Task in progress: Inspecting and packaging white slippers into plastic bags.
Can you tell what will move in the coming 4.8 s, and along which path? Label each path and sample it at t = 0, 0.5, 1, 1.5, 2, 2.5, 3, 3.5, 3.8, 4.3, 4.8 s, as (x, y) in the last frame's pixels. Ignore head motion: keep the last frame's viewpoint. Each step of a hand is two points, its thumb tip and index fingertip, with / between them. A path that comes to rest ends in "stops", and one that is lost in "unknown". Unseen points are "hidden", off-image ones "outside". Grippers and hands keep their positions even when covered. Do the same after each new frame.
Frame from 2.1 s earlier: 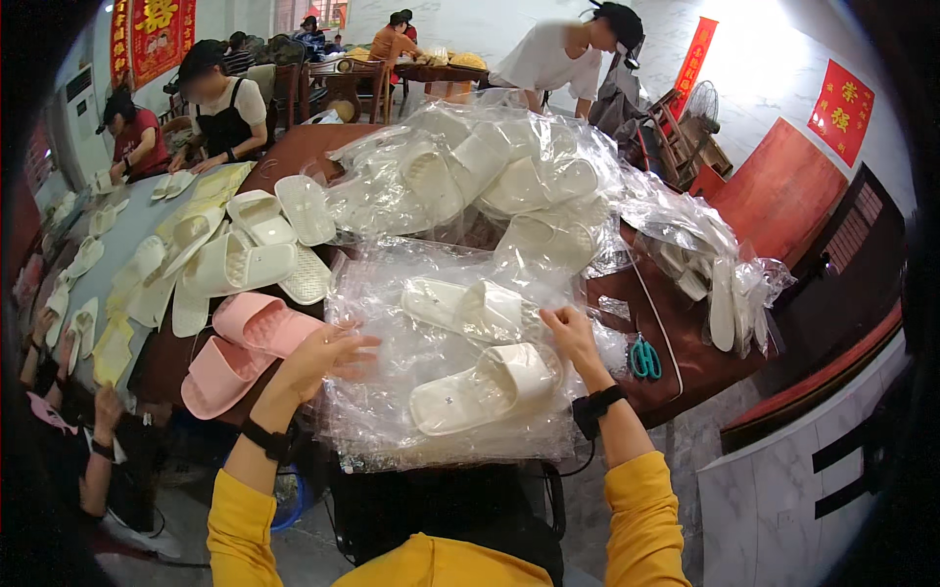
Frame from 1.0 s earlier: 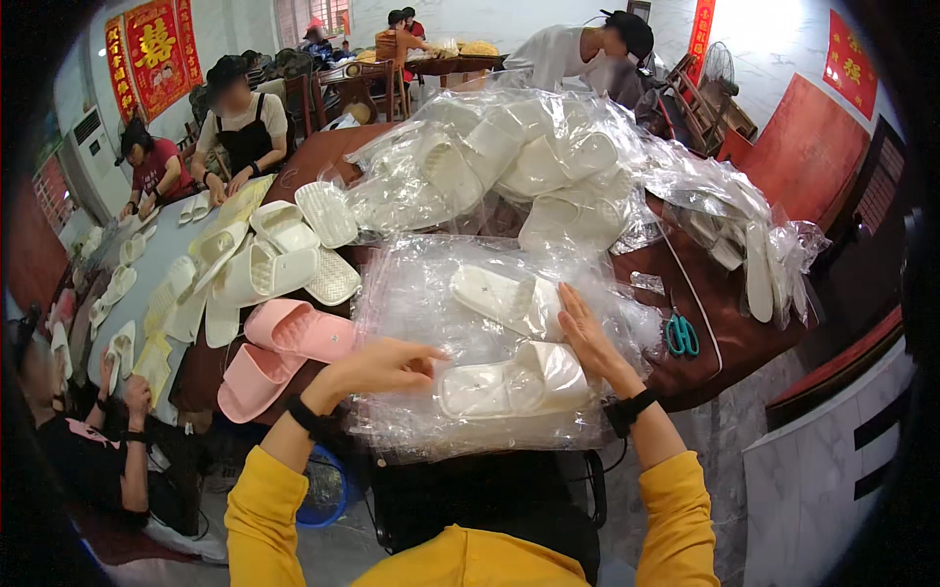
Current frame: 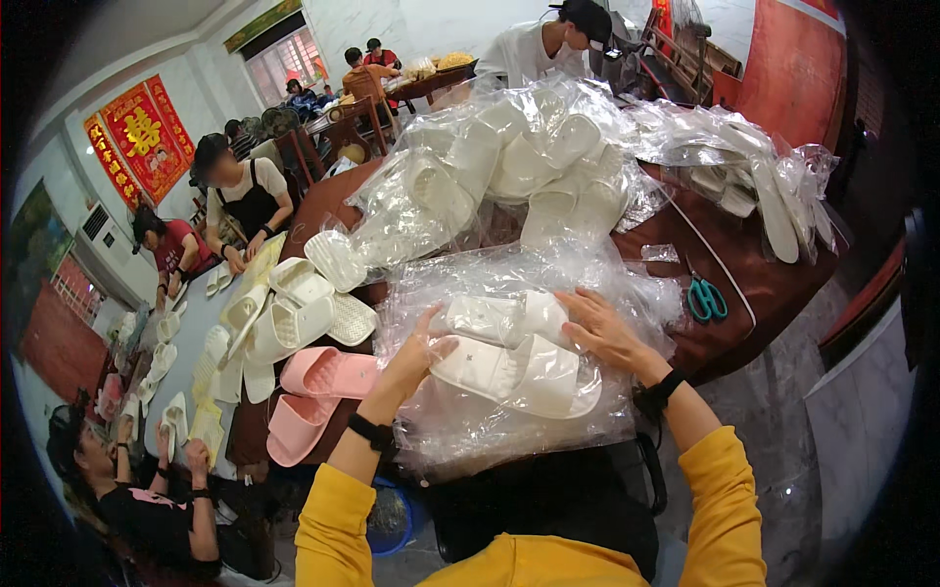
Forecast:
pair of white slippers: (514, 352) (411, 347) (315, 295) (482, 344) (516, 358) (489, 360) (495, 363) (495, 350) (495, 351) (492, 346) (490, 353)
teal scissors: (703, 293) (703, 293) (703, 293) (703, 293) (703, 293) (703, 293) (703, 293) (696, 287) (717, 277) (518, 414) (643, 343)
left hand: (455, 340)/(440, 308) (358, 371)/(344, 342) (281, 384)/(259, 349) (472, 404)/(431, 361) (490, 411)/(453, 364) (489, 413)/(447, 374) (479, 433)/(476, 395) (487, 395)/(483, 375) (474, 378)/(473, 377) (471, 377)/(473, 378) (450, 377)/(456, 378)
right hand: (566, 328)/(560, 296) (549, 343)/(565, 287) (551, 355)/(564, 293) unknown

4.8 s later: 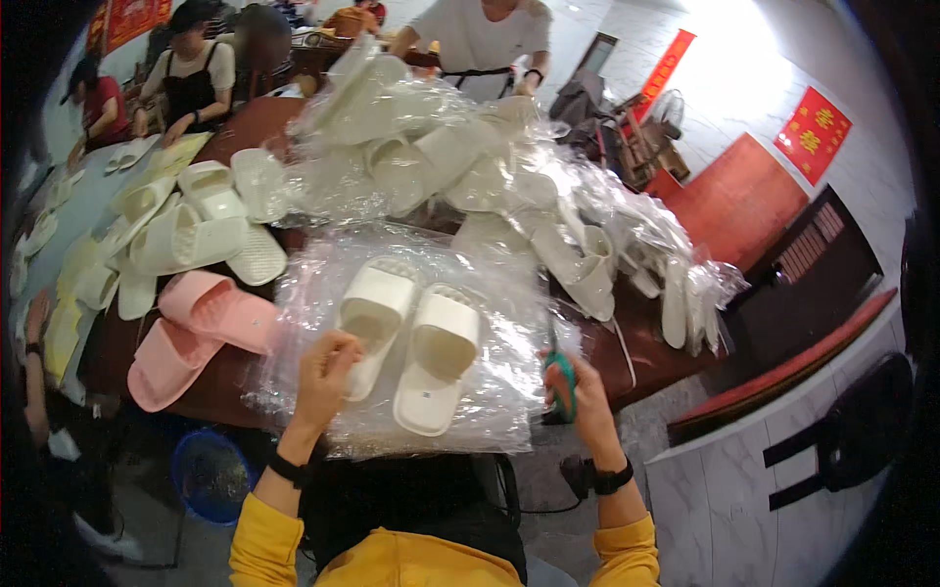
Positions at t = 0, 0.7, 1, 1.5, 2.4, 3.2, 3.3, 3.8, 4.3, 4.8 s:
teal scissors: (558, 374) (604, 357) stops
thin plastic tie: (384, 337) (369, 311) (299, 342) hidden hidden hidden hidden hidden hidden hidden
thin plastic tie: hidden hidden hidden hidden (585, 326) (778, 366) (756, 382) (497, 486) hidden hidden
left hand: (361, 354)/(366, 357) (343, 299)/(351, 309) (269, 331)/(275, 342) (141, 470)/(145, 467) (410, 394)/(414, 352) (427, 361)/(412, 315) (420, 363)/(416, 321) (437, 481)/(443, 474) (376, 419)/(372, 417) (378, 413)/(371, 415)
right hand: (552, 367)/(542, 362) (494, 361)/(491, 327) (392, 375)/(387, 337) (498, 315)/(496, 300) (589, 337)/(589, 338) (810, 399)/(810, 378) (789, 402)/(792, 377) (619, 465)/(610, 458) (443, 360)/(442, 339) (409, 361)/(428, 317)

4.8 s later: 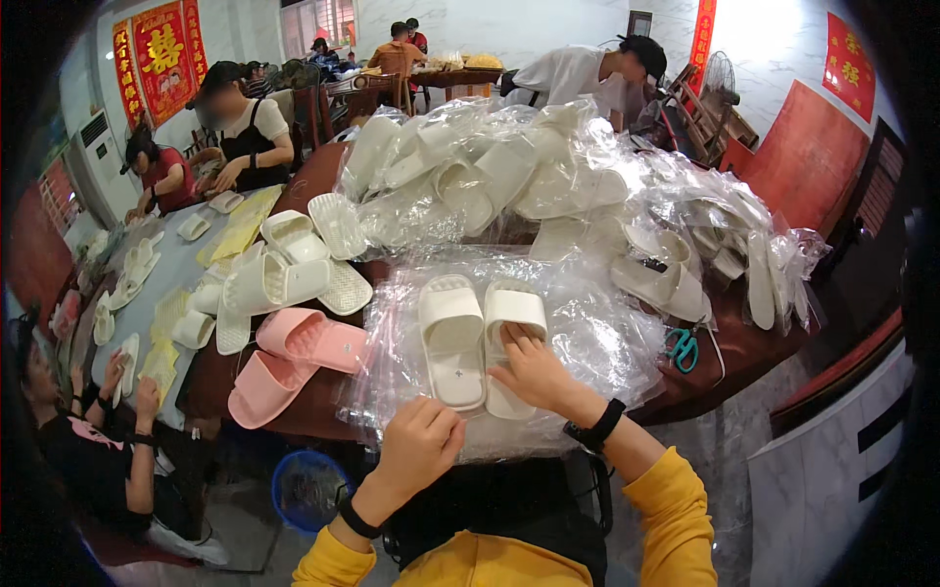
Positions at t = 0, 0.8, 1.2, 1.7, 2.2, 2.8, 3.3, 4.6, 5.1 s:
pair of white slippers: (482, 340) (482, 340) (482, 340) (486, 346) (482, 350) (283, 268) stops
thin plastic tie: hidden (549, 295) (512, 283) hidden hidden (472, 296) (476, 287) (477, 294) (477, 305)
left hand: (459, 422)/(451, 424) (483, 360)/(471, 362) (479, 360)/(471, 347) (497, 359)/(472, 316) (495, 366)/(477, 327) (467, 292)/(471, 278) (464, 294)/(468, 293) (468, 299)/(474, 297) (468, 303)/(471, 303)
right hand: (493, 372)/(508, 329) (542, 288)/(540, 287) (529, 283)/(528, 282) (446, 288)/(439, 277) (433, 287)/(433, 288) (481, 298)/(469, 290) (486, 286)/(487, 274) (489, 290)/(481, 285) (484, 297)/(484, 293)

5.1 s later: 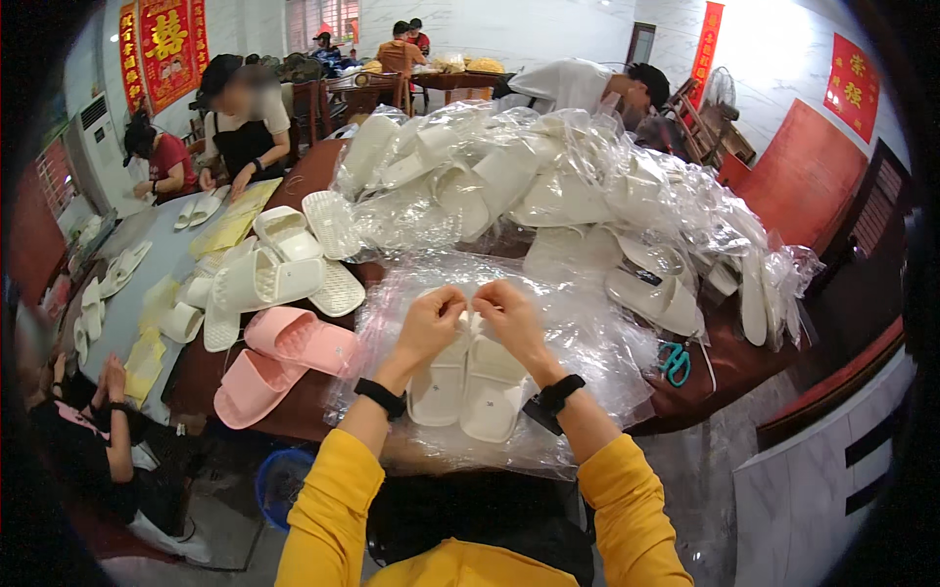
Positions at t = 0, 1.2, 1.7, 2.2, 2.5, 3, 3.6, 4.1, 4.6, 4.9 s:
pair of white slippers: (654, 288) (654, 288) (654, 288) (654, 283) (665, 225) (471, 353) (473, 355) (493, 352) (488, 355) (458, 352)
clear plastic bag: (654, 285) (654, 285) (654, 285) (654, 279) (665, 225) (471, 345) (465, 358) (475, 354) stops
left hand: (462, 305)/(464, 306) (210, 219)/(203, 205) (443, 395)/(455, 360) (450, 401)/(457, 366) (454, 400)/(463, 364) (448, 399)/(444, 365) (416, 390)/(412, 363) (345, 336)/(344, 315) (418, 359)/(423, 321) (390, 357)/(396, 329)
right hand: (477, 301)/(477, 296) (535, 321)/(532, 310) (625, 291)/(621, 284) (668, 280)/(689, 269) (709, 217)/(707, 223) (563, 339)/(565, 318) (538, 319)/(535, 298) (566, 336)/(568, 311) stops

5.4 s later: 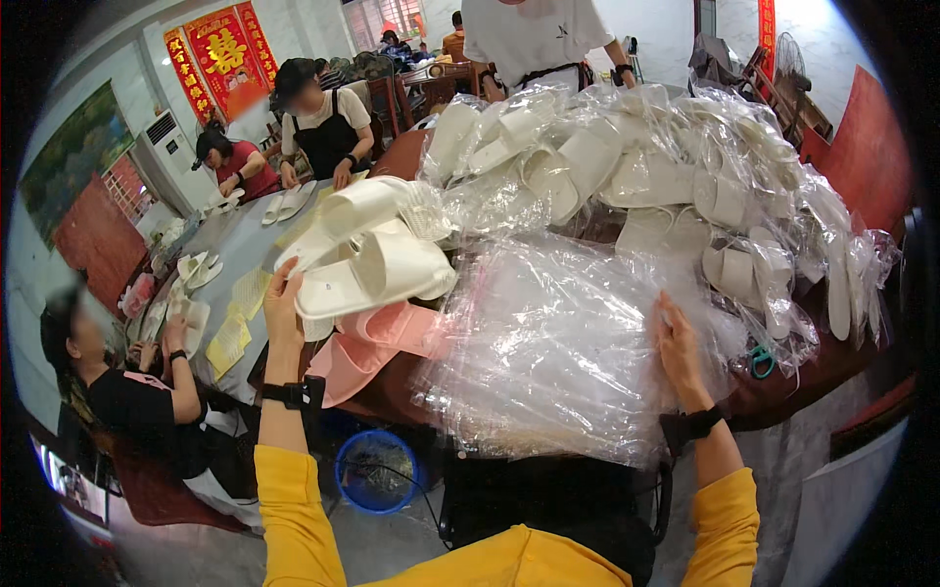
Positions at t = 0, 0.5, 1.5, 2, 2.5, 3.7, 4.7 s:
pair of white slippers: (367, 249) (334, 233) stops
stack of clear plastic bags: (551, 352) (551, 352) (577, 351) (558, 348) (558, 348) (554, 358) (539, 356)
pair of pink slippers: (370, 345) (362, 330) (322, 310) stops
left hand: (308, 280)/(303, 260) (399, 328)/(411, 297) (486, 361)/(495, 313) (542, 451)/(567, 385) (497, 407)/(461, 363) (486, 455)/(488, 394) (520, 439)/(519, 413)
right hand: (659, 326)/(662, 295) (667, 327)/(666, 296) (657, 338)/(687, 291) (637, 396)/(653, 331) (621, 425)/(600, 394) (629, 388)/(613, 349) (615, 402)/(591, 360)

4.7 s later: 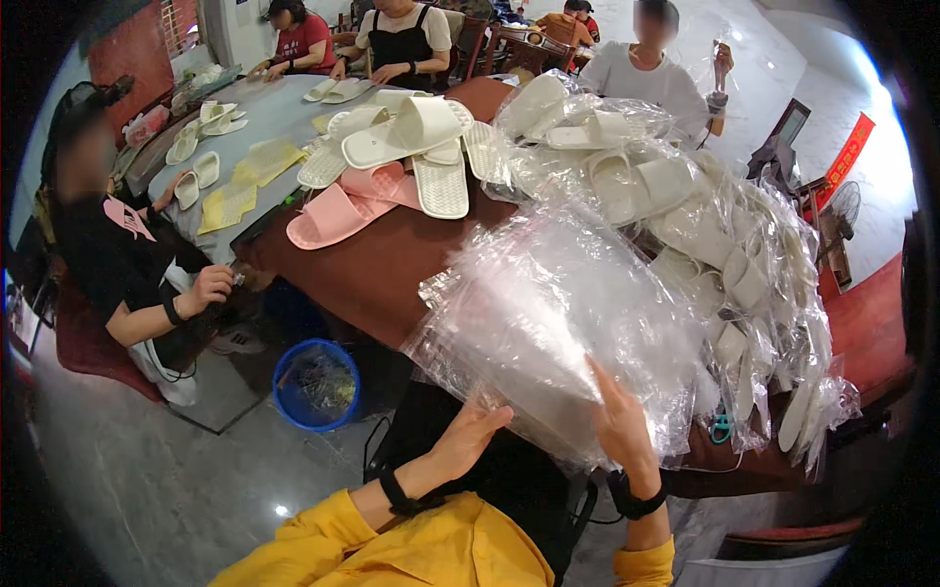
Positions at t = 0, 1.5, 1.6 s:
stack of clear plastic bags: (555, 335) (251, 146) (240, 149)
left hand: (506, 407)/(508, 381) (222, 200)/(214, 198) (218, 206)/(207, 203)
right hand: (599, 406)/(594, 359) (739, 460)/(747, 448) (733, 456)/(741, 444)

